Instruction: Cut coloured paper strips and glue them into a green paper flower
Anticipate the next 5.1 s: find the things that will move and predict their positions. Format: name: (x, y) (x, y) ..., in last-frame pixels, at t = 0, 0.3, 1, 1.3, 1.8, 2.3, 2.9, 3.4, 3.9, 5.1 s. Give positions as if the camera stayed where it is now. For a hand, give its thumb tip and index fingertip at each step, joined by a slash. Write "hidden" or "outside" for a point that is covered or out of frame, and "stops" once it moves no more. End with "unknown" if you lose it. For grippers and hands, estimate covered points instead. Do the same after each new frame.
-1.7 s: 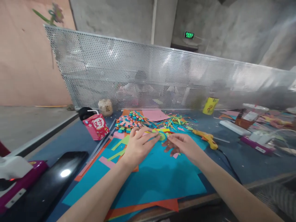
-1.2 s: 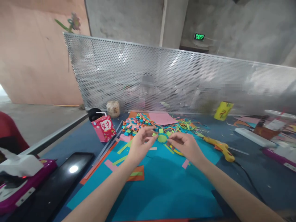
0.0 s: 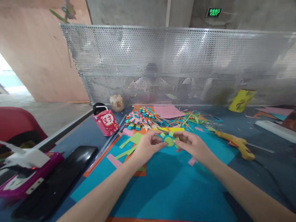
green paper flower: (169, 141) (172, 147) (168, 166) stops
large orange paper piece: (140, 170) (140, 170) (140, 170) (140, 170) (140, 170) (140, 170) (140, 170) (140, 170) (140, 170) (141, 159)
left hand: (169, 145)/(166, 134) (170, 150)/(168, 135) (113, 143)/(116, 137) (118, 163)/(115, 149) (118, 168)/(114, 162) (112, 173)/(111, 165) (122, 162)/(122, 151) (117, 144)/(114, 139) unknown
right hand: (173, 141)/(172, 136) (173, 143)/(172, 138) (168, 162)/(166, 156) (169, 158)/(165, 153) (178, 140)/(177, 141) (189, 130)/(185, 129) (179, 137)/(177, 139) (179, 135)/(176, 136) (179, 136)/(176, 138) (180, 135)/(178, 140)

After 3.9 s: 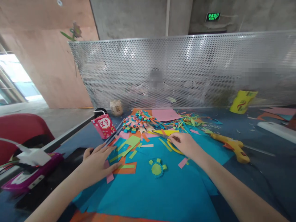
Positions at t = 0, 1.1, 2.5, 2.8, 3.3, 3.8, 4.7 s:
yellow and red scissors: (170, 141) (170, 141) (171, 137) (178, 129) (167, 143) (165, 145) (165, 147)
large orange paper piece: (127, 165) (129, 160) (122, 117) (122, 120) (133, 124) (139, 130) (137, 134)
right hand: (170, 138)/(168, 141) (172, 137)/(170, 143) (184, 141)/(181, 135) (173, 134)/(178, 134) (164, 150)/(166, 143) (163, 154)/(166, 150) (164, 154)/(171, 157)

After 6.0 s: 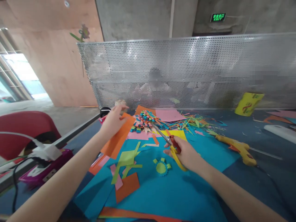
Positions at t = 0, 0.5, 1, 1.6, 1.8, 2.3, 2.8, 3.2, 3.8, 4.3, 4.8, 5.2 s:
yellow and red scissors: (171, 144) (172, 145) (171, 145) (169, 148) (169, 144) (182, 139) (174, 143) (175, 145) (177, 145) (177, 144) (180, 141) (183, 142)
large orange paper piece: (119, 136) (127, 142) stops
small orange paper piece: (128, 187) (128, 187) (128, 209) (137, 140) (143, 131) (163, 146) (162, 153) (162, 151) (164, 152) (163, 150) (164, 151) (166, 153)
left hand: (126, 116)/(128, 109) (132, 170)/(139, 153) outside/(143, 213) (137, 145)/(137, 135) (145, 136)/(141, 126) (163, 147)/(158, 141) (166, 153)/(163, 144) (165, 152)/(164, 140) (165, 153)/(161, 142) (163, 151)/(159, 142) (164, 153)/(161, 145) (166, 155)/(163, 148)
right hand: (164, 152)/(169, 146) (165, 151)/(170, 145) (165, 152)/(168, 144) (164, 156)/(166, 146) (165, 152)/(168, 146) (169, 144)/(176, 143) (163, 150)/(171, 145) (163, 149)/(170, 145) (164, 151)/(170, 148) (162, 153)/(169, 146) (167, 150)/(171, 146) (167, 147)/(173, 146)

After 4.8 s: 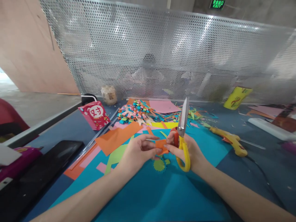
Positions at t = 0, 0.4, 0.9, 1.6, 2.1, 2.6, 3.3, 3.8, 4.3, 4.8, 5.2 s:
yellow and red scissors: (181, 136) (186, 137) (186, 136) (188, 133) (171, 149) (172, 149) stops
small orange paper piece: (161, 146) (165, 149) (162, 143) (159, 138) (144, 125) (146, 128) (146, 127) (146, 125) (147, 125) (148, 124) (149, 126)
left hand: (164, 150)/(159, 140) (165, 151)/(161, 143) (162, 145)/(157, 139) (158, 140)/(151, 136) (147, 131)/(135, 126) (150, 134)/(138, 128) (148, 132)/(139, 126) (145, 130)/(138, 121) (146, 129)/(140, 117) (143, 127)/(138, 115) (146, 129)/(141, 118)
right hand: (166, 146)/(170, 141) (167, 142)/(173, 141) (161, 145)/(170, 140) (168, 140)/(173, 138) (164, 156)/(165, 149) (164, 155)/(167, 153) (166, 154)/(171, 157) (165, 154)/(171, 158) (166, 154)/(172, 158) (165, 155)/(173, 159) (166, 153)/(171, 156)

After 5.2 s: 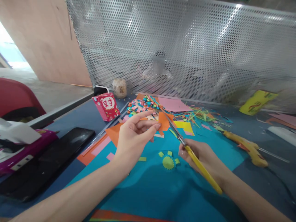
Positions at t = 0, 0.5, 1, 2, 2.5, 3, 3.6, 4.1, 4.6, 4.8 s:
yellow and red scissors: (185, 146) (185, 145) (186, 143) (200, 140) (198, 141) (192, 143) (187, 146) stops
small orange paper piece: (164, 121) (163, 121) (153, 111) (177, 139) (175, 137) (154, 111) (161, 120) (161, 121) (161, 122) (162, 124)
left hand: (161, 124)/(155, 112) (161, 123)/(154, 110) (150, 115)/(146, 102) (174, 145)/(166, 127) (172, 138)/(168, 127) (153, 116)/(145, 110) (162, 123)/(154, 117) (163, 124)/(156, 119) (162, 125)/(153, 119) (163, 127)/(152, 121)
right hand: (177, 151)/(182, 155) (178, 151)/(184, 157) (178, 149)/(187, 151) (180, 143)/(190, 142) (178, 142)/(184, 140) unknown

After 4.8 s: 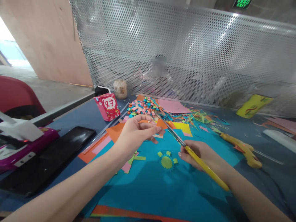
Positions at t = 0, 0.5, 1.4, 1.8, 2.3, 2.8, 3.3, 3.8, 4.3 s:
small orange paper piece: (161, 124) (159, 125) (160, 126) (160, 125) (159, 128) (159, 130) (158, 129) (158, 121) (159, 122)
left hand: (163, 127)/(152, 121) (160, 126)/(153, 118) (160, 126)/(153, 119) (161, 127)/(153, 119) (162, 127)/(154, 118) (160, 128)/(154, 118) (161, 131)/(155, 119) (158, 119)/(149, 116) (160, 121)/(149, 119)
right hand: (176, 156)/(183, 156) (176, 157)/(187, 159) (175, 154)/(183, 157) (174, 155)/(184, 157) (176, 156)/(185, 159) (177, 157)/(189, 161) (177, 155)/(190, 160) (175, 153)/(181, 156) (173, 152)/(181, 156)

